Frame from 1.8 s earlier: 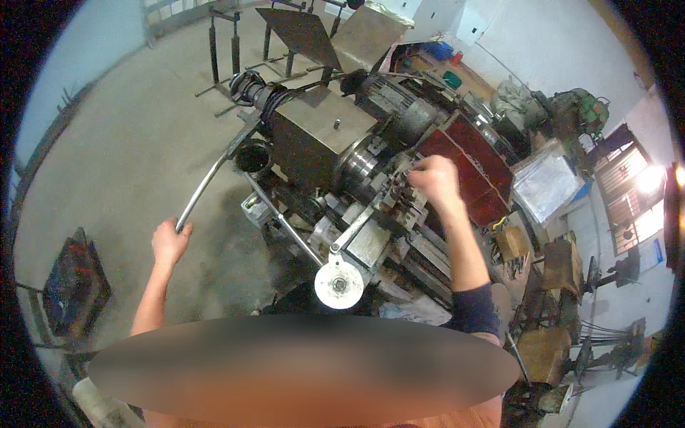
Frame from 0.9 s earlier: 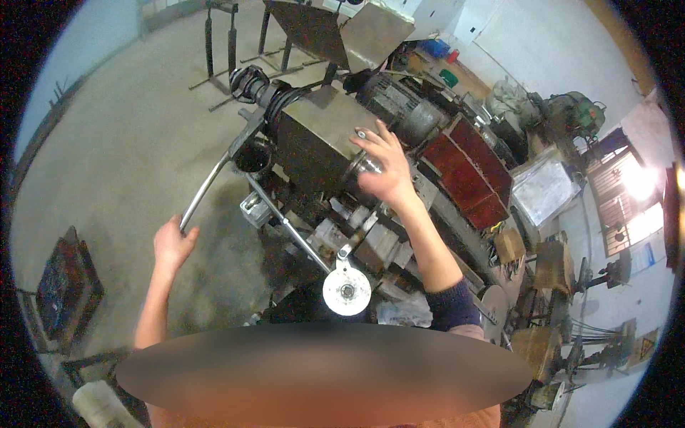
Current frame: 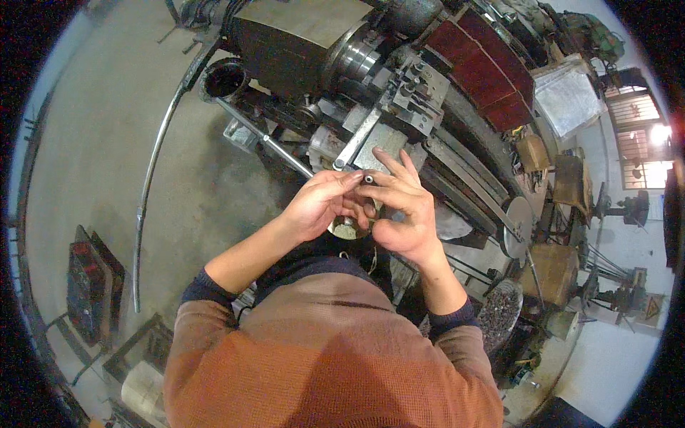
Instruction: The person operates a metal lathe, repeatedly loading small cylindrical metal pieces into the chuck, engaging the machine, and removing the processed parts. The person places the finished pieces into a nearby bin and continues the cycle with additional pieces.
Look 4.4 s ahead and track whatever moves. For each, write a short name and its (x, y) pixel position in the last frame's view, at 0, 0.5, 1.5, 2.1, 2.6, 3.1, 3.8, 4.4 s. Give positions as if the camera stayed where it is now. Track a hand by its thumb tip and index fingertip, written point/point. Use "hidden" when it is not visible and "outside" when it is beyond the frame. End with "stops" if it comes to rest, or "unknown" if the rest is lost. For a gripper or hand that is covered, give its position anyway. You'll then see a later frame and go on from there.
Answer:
long curved steel lever: (161, 134) (161, 134) (161, 134) (118, 116) (127, 120) stops
small metal cylinder: (368, 179) (360, 182) (371, 79) hidden hidden hidden hidden hidden
steel tool slide block: (415, 94) (415, 94) (415, 94) (415, 94) (415, 94) (415, 94) (396, 100) (414, 97)
left hand: (353, 172)/(373, 187) (346, 179)/(364, 187) (132, 147)/(131, 128) (99, 153)/(100, 149) (198, 132)/(192, 128) (227, 139)/(226, 131) (210, 110)/(213, 121) (234, 116)/(234, 116)
right hand: (374, 216)/(360, 193) (358, 222)/(352, 192) (382, 86)/(379, 77) (380, 90)/(378, 80) (442, 134)/(438, 108) (515, 250)/(515, 241) (519, 272)/(526, 268) (494, 313)/(497, 317)

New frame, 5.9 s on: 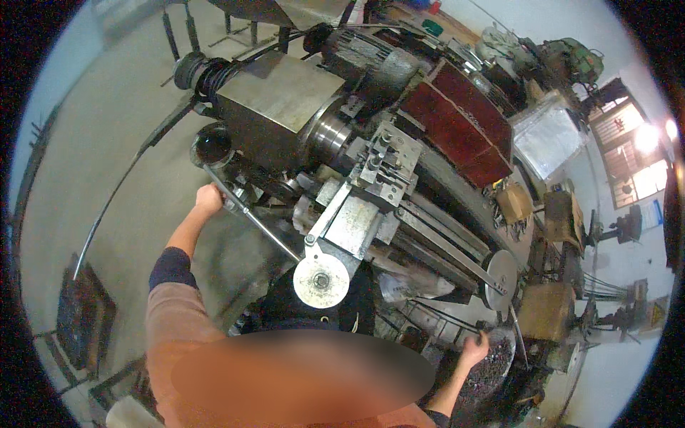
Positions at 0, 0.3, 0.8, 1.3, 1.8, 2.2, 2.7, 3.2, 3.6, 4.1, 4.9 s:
long curved steel lever: (124, 177) (124, 177) (124, 177) (156, 195) (164, 183) stops
small metal cylinder: hidden hidden hidden hidden (318, 229) (353, 258) (368, 259) (496, 146) hidden hidden hidden
left hand: (225, 198)/(220, 193) (228, 200)/(225, 197) (174, 178)/(170, 172) (148, 227)/(143, 241) (258, 214)/(253, 214) (337, 245)/(349, 257) (354, 248)/(366, 269) (326, 238)/(331, 230) (275, 206)/(277, 195) stops
right hand: (471, 338)/(482, 331) (486, 304)/(494, 292) (371, 165)/(370, 146) (352, 151)/(355, 143) (335, 262)/(322, 241) (362, 295)/(350, 273) (372, 319)/(365, 266) (475, 172)/(488, 143) (398, 362)/(414, 351) (481, 358)/(492, 340) (413, 360)/(417, 362)

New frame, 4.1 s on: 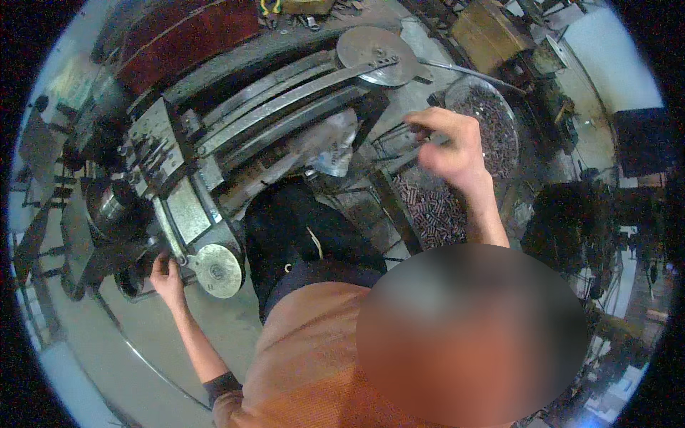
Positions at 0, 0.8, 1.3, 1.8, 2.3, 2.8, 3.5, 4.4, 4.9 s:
long curved steel lever: (128, 342) (128, 342) (128, 342) (128, 342) (128, 342) (128, 342) (128, 342) (143, 352) (135, 360)
small metal cylinder: hidden hidden hidden hidden (260, 202) (210, 238) hidden (138, 179) hidden
left hand: (170, 258)/(166, 252) (172, 257)/(167, 251) (176, 253)/(171, 249) (176, 252)/(172, 247) (204, 241)/(200, 225) (206, 244)/(219, 241) (186, 250)/(198, 248) (177, 367)/(171, 370) (164, 387)/(161, 388)
right hand: (426, 152)/(412, 122) (415, 191)/(422, 186) (413, 183)/(421, 179) (421, 174)/(426, 180) (292, 256)/(265, 202) (254, 293)/(217, 242) (219, 271)/(194, 259) (147, 175)/(142, 171) (146, 180)/(140, 176)

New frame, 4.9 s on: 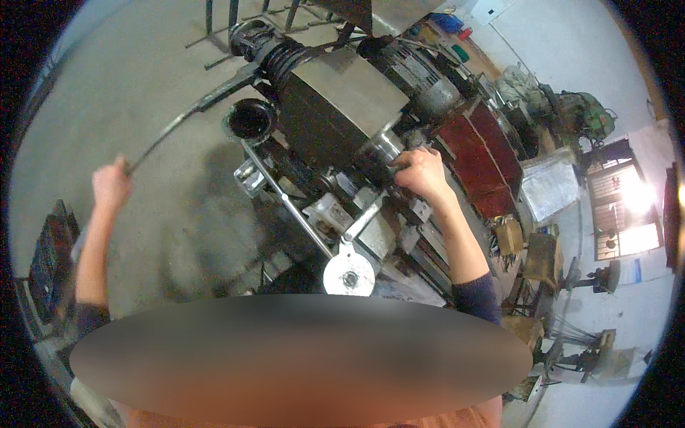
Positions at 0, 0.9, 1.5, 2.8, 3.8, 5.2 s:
steel tool slide block: (421, 182) (421, 182) (392, 173) (403, 191) (404, 190) (412, 190)
left hand: (123, 176)/(121, 171) (230, 167)/(229, 162) (251, 140)/(248, 148) (182, 212)/(185, 212) (179, 215)/(181, 217) (237, 159)/(234, 151)
right hand: (399, 178)/(395, 165) (484, 292)/(488, 282) (480, 348)/(487, 344) (468, 361)/(470, 366) (479, 347)/(484, 348) (449, 206)/(450, 184)

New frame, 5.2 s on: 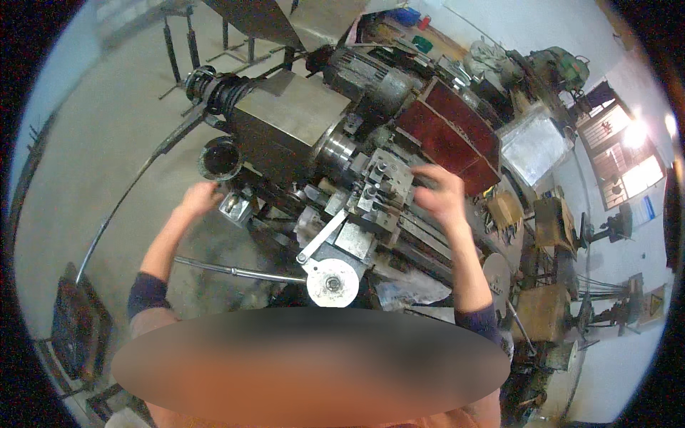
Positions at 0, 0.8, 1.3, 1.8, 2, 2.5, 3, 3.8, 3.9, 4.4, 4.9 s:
long curved steel lever: (128, 188) (175, 192) (178, 175) (179, 174) (169, 175) (162, 159) (168, 163) (173, 180) (172, 183) (167, 203) (167, 203)
small metal cylinder: hidden (392, 166) (452, 227) hidden hidden hidden hidden hidden hidden hidden hidden
small metal cylinder: hidden hidden hidden hidden hidden hidden hidden hidden (452, 346) (407, 316) (391, 311)
left hand: (216, 196)/(212, 189) (170, 223)/(160, 226) (179, 192)/(174, 197) (178, 192)/(173, 196) (173, 187)/(168, 189) (166, 174)/(162, 176) (174, 176)/(164, 186) (188, 186)/(181, 170) (234, 207)/(233, 190) (400, 305)/(394, 322) (381, 302)/(385, 321)
right hand: (422, 195)/(417, 173) (399, 198)/(391, 177) (454, 265)/(443, 232) (473, 168)/(480, 148) (453, 250)/(460, 234) (423, 372)/(429, 367) (410, 362)/(413, 360) (432, 362)/(441, 352) (436, 358)/(443, 343) (400, 345)/(404, 323) (386, 342)/(392, 322)

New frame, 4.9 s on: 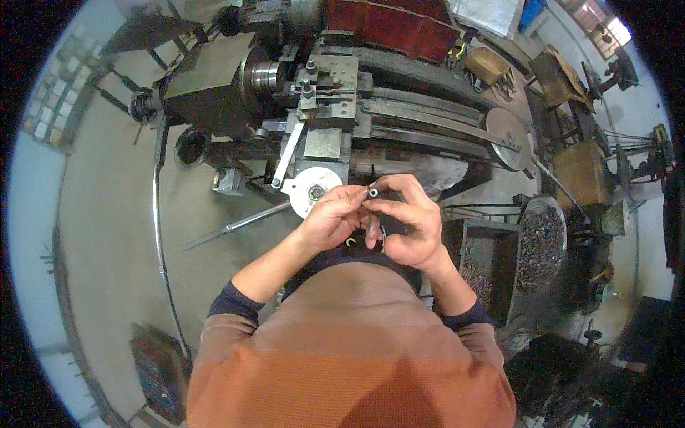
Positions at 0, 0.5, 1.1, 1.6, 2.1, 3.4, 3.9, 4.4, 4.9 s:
long curved steel lever: (155, 201) (155, 201) (155, 201) (155, 201) (159, 217) (142, 227) (122, 221) (132, 214) (132, 214)
small metal cylinder: (374, 193) (372, 178) (356, 162) (297, 113) (297, 84) hidden hidden hidden hidden
left hand: (359, 188)/(378, 208) (361, 177)/(371, 194) (352, 165)/(350, 171) (264, 132)/(264, 131) (168, 256)/(163, 259) (149, 253)/(148, 250) (129, 236)/(126, 236) (232, 182)/(226, 181) (225, 188)/(218, 182)
right hand: (385, 231)/(375, 202) (383, 220)/(372, 186) (366, 200)/(356, 173) (320, 111)/(301, 106) (305, 82)/(302, 77) (311, 62)/(320, 61) (301, 63)/(313, 60) (451, 92)/(442, 82) (537, 166)/(534, 163)

